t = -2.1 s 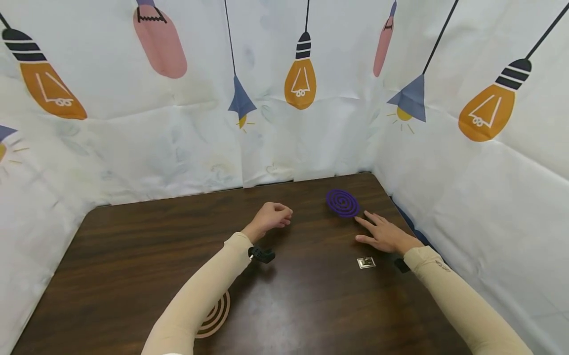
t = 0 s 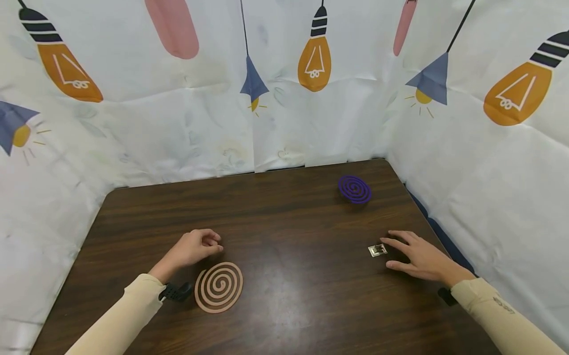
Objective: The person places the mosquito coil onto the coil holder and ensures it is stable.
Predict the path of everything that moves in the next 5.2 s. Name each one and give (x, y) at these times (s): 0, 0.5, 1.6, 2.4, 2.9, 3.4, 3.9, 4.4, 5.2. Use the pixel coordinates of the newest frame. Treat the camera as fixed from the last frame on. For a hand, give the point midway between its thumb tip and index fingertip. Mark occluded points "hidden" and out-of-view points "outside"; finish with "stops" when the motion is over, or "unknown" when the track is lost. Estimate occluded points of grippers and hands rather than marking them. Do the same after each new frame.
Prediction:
tan spiral mosquito coil: (219, 286) (219, 286) (217, 284) (216, 279) (219, 279) (227, 272) (230, 269) (235, 264) (250, 258)
small metal coil holder: (377, 249) (377, 249) (370, 239) (367, 233) stops
left hand: (210, 248) (205, 270) (200, 271) (201, 266) (204, 270) (212, 263) (216, 263) (223, 257) (236, 249)
right hand: (379, 254) (378, 260) (371, 248) (368, 244) unknown

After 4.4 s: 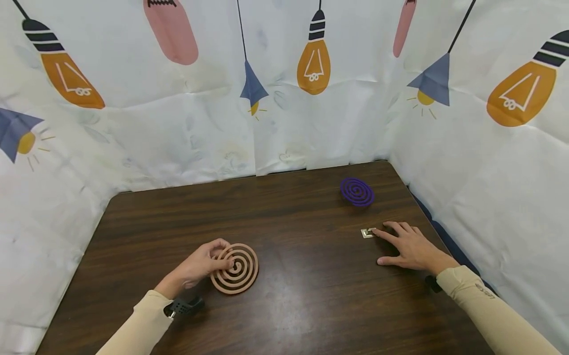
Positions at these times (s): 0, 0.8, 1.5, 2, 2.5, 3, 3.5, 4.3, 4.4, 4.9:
tan spiral mosquito coil: (235, 268) (249, 262) (260, 255) (270, 252) (277, 248) (285, 243) (291, 240) (302, 238) (303, 237) (312, 235)
left hand: (223, 261) (236, 253) (248, 247) (258, 244) (267, 240) (274, 234) (281, 232) (294, 229) (295, 228) (303, 226)

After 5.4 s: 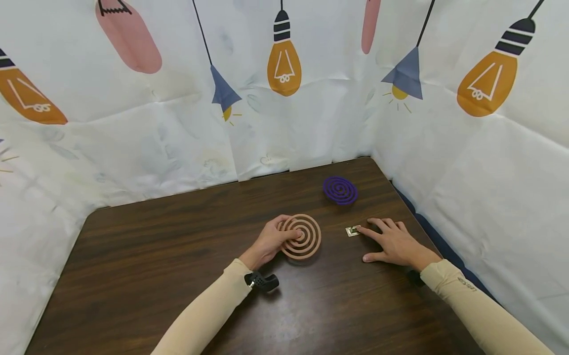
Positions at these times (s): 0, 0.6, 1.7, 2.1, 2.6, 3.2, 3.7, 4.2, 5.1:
tan spiral mosquito coil: (300, 236) (308, 232) (321, 230) (325, 231) (328, 229) (333, 229) (337, 227) (342, 227) (349, 230)
left hand: (291, 228) (299, 225) (312, 223) (315, 223) (320, 222) (325, 221) (328, 220) (332, 220) (339, 224)

